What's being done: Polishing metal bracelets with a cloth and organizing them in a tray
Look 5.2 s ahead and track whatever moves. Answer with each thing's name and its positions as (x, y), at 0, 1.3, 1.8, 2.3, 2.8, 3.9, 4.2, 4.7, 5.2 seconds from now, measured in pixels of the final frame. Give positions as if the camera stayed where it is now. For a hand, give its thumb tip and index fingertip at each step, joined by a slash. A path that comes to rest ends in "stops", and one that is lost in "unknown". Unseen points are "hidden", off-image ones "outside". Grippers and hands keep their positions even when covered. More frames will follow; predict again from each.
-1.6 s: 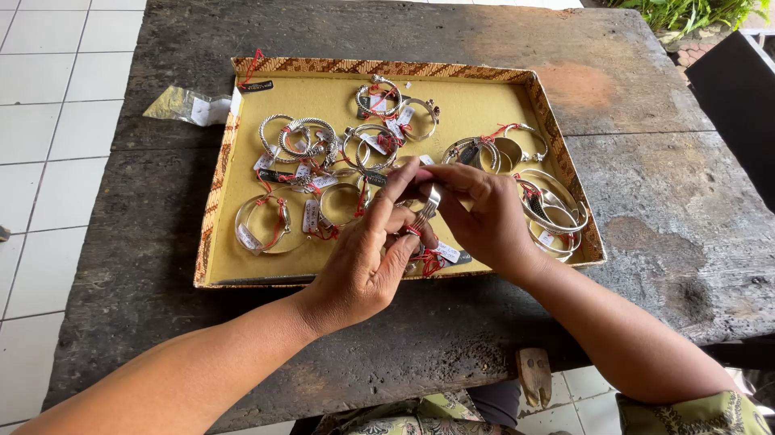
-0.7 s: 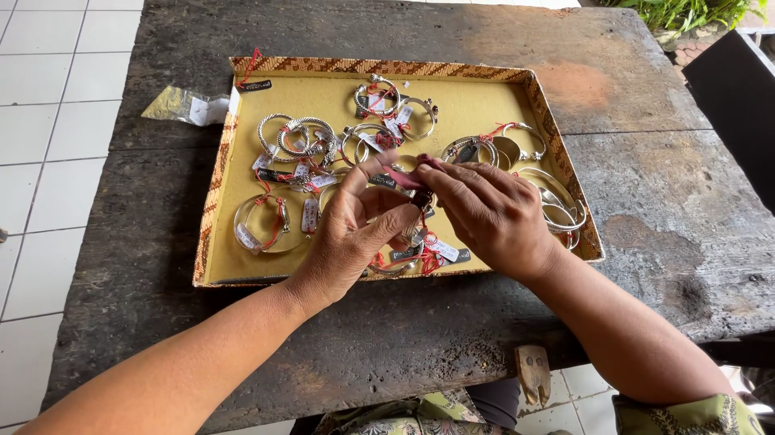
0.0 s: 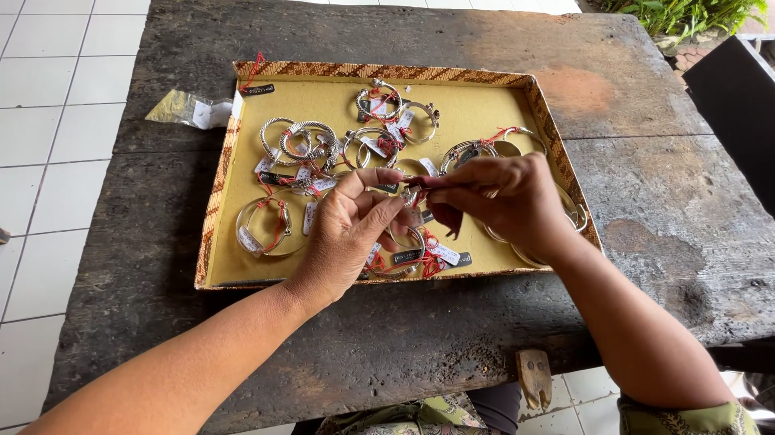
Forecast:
ribbed silver bracelet: (407, 211) (404, 223) (404, 228) (397, 210) (396, 205) stops
maroon polishing cloth: (441, 205) (421, 205) (438, 214) (418, 211) (422, 204) (450, 167) (418, 228) (425, 222) (418, 228)
left hand: (404, 199)/(402, 180) (416, 212)/(418, 206) (423, 212)/(425, 216) (406, 194)/(409, 167) (400, 188)/(412, 173) (403, 188)/(403, 160) (395, 185)/(397, 158) (415, 206)/(416, 173) (409, 196)/(410, 168)
right hand: (433, 198)/(432, 191) (431, 216)/(417, 199) (431, 229)/(427, 212) (409, 230)/(416, 205) (426, 205)/(422, 202) (433, 173)/(439, 180) (406, 228)/(400, 218) (413, 236)/(414, 218) (400, 243)/(406, 231)

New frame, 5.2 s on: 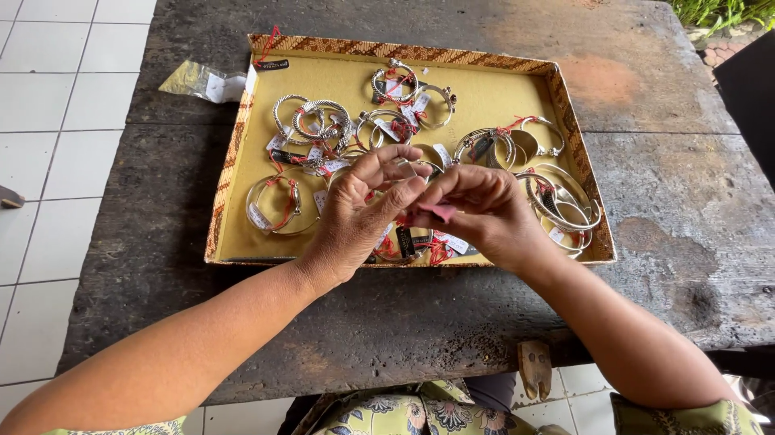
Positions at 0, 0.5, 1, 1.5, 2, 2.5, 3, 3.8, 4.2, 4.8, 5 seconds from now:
ribbed silver bracelet: (407, 187) (420, 198) (421, 194) (431, 215) (424, 194) (423, 205) (422, 202) (419, 196) (419, 200) (432, 225) (420, 207)
maroon polishing cloth: (430, 214) (440, 183) (434, 219) (452, 194) (440, 217) (445, 241) (459, 209) (458, 185) (417, 241) (419, 179) (433, 195)
left hand: (424, 182)/(425, 153) (454, 245)/(428, 144) (442, 232)/(413, 140) (454, 248)/(438, 156) (453, 242)/(428, 145) (451, 241)/(441, 151) (447, 245)/(441, 165) (450, 233)/(430, 156) (443, 235)/(435, 171) (463, 261)/(446, 192) (455, 240)/(437, 165)
right hand: (411, 228)/(418, 216) (416, 200)/(438, 187) (422, 227)/(419, 200) (440, 204)/(434, 191) (438, 215)/(434, 204) (435, 235)/(430, 231) (445, 213)/(456, 207) (458, 199)/(457, 182) (431, 222)/(422, 214) (438, 184)/(440, 174) (451, 197)/(456, 187)

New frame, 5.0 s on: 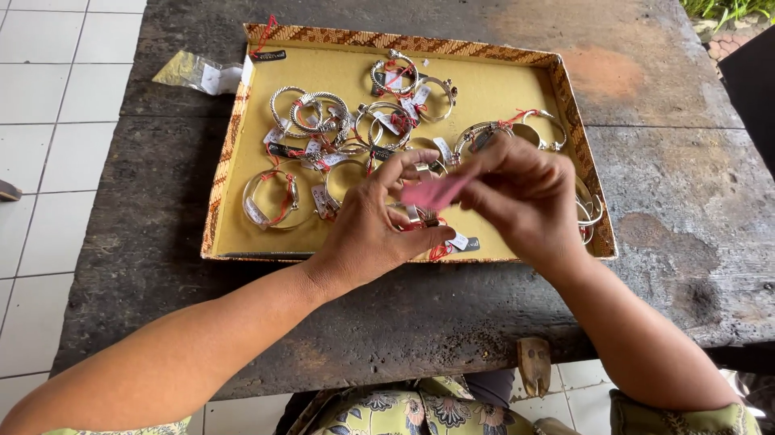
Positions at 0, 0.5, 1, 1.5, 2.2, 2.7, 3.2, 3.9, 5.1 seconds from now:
ribbed silver bracelet: (420, 203) (420, 193) (416, 194) (422, 216) (412, 193) (409, 192) (411, 188) (414, 187) (437, 203)
maroon polishing cloth: (434, 192) (395, 221) (396, 218) (407, 197) (396, 226) (435, 183) (407, 241) (420, 233) (445, 158)
left hand: (455, 237)/(438, 160) (446, 238)/(429, 159) (448, 242)/(432, 165) (456, 251)/(454, 184) (448, 246)/(431, 152) (442, 225)/(426, 154) (436, 230)/(422, 154) (439, 213)/(423, 145) (459, 243)/(446, 151)
right hand: (451, 194)/(456, 184) (417, 228)/(423, 220) (418, 221)/(423, 213) (427, 195)/(433, 194) (414, 222)/(407, 208) (441, 186)/(441, 178) (425, 227)/(396, 200) (451, 234)/(420, 191) (465, 158)/(442, 168)

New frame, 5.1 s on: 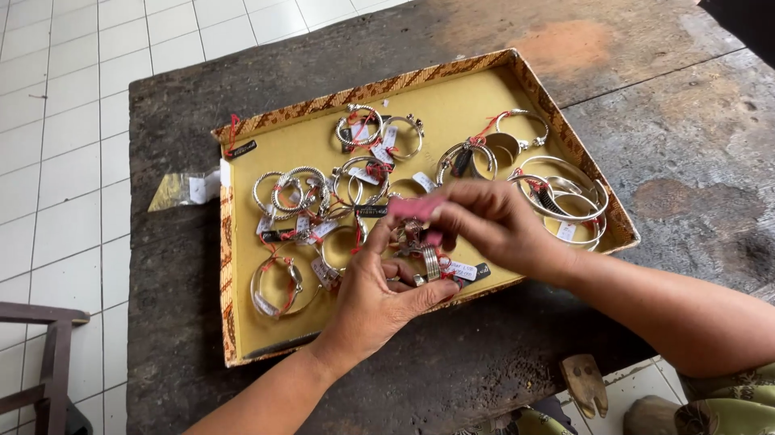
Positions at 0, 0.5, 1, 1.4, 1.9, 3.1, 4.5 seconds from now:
ribbed silver bracelet: (421, 256) (405, 268) (407, 274) (406, 276) (386, 269) (397, 283) (407, 263)
maroon polishing cloth: (414, 213) (386, 251) (387, 277) (404, 275) (407, 252) (414, 266) (417, 272)
left hand: (455, 291)/(416, 202) (458, 294)/(431, 261) (444, 302)/(429, 225) (440, 301)/(423, 230) (430, 282)/(378, 221) (421, 292)/(431, 229) (391, 251)/(429, 230)
right hand: (432, 209)/(416, 221) (404, 260)/(407, 250) (404, 266)/(395, 267) (418, 253)/(408, 239) (408, 238)/(414, 250) (414, 269)/(404, 246) (422, 284)/(414, 268)

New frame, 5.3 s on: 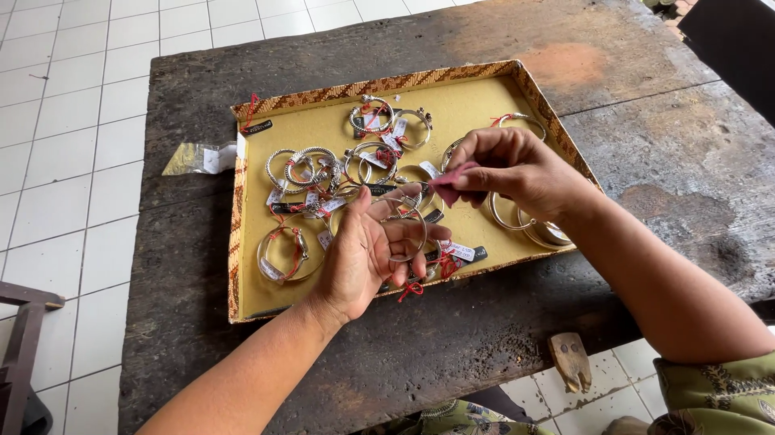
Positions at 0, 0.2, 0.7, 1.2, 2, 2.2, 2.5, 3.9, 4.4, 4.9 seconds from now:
ribbed silver bracelet: (398, 231) (405, 235) (417, 237) (403, 222) (405, 223) (406, 220) (408, 223) (404, 228) (402, 234) (407, 223)
maroon polishing cloth: (453, 181) (440, 219) (452, 208) (449, 173) (437, 177) (425, 203) (428, 198) (428, 201) (410, 212) (414, 191)
left hand: (366, 188)/(423, 192) (372, 191)/(433, 195) (399, 210)/(438, 185) (372, 189)/(418, 183) (374, 193)/(423, 189) (383, 196)/(420, 179) (420, 219)/(430, 183) (441, 241)/(409, 180) (448, 255)/(412, 206) (435, 235)/(415, 190)
right hand: (452, 185)/(445, 173) (437, 226)/(432, 217) (415, 229)/(413, 206) (436, 177)/(440, 168) (430, 177)/(437, 169) (419, 213)/(426, 204) (419, 211)/(431, 201) (435, 197)/(412, 191) (425, 226)/(422, 214) (425, 205)/(432, 197)

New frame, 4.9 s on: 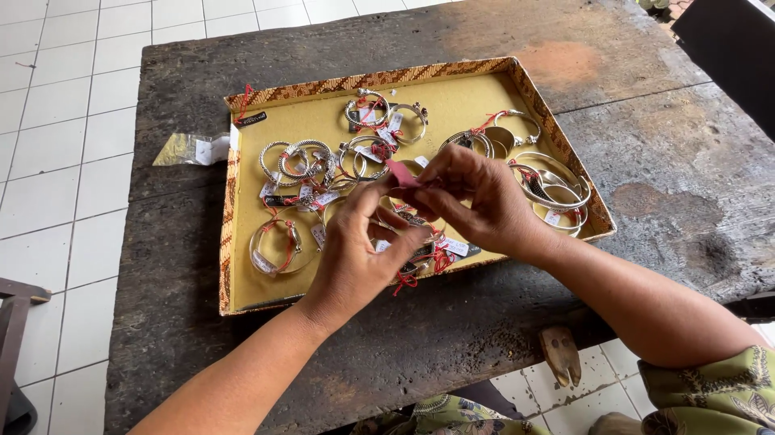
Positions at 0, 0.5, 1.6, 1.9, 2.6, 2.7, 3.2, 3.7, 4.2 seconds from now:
ribbed silver bracelet: (400, 215) (399, 212) (411, 227) (408, 230) (410, 210) (413, 210) (431, 204) (252, 152) (239, 145)
maroon polishing cloth: (407, 184) (398, 181) (441, 228) (441, 216) (424, 209) (427, 206) (419, 174) (309, 136) (282, 142)
left hand: (428, 228)/(408, 182) (390, 198)/(401, 189) (407, 208)/(415, 207) (420, 219)/(416, 221) (414, 213)/(425, 219) (413, 215)/(422, 221) (426, 234)/(431, 238) (214, 180)/(232, 176) (213, 173)/(227, 173)
right hand: (418, 198)/(425, 190) (422, 185)/(420, 182) (426, 234)/(413, 221) (419, 215)/(420, 212) (426, 203)/(411, 188) (427, 194)/(421, 184) (431, 174)/(411, 169) (305, 125)/(292, 120) (297, 137)/(295, 132)

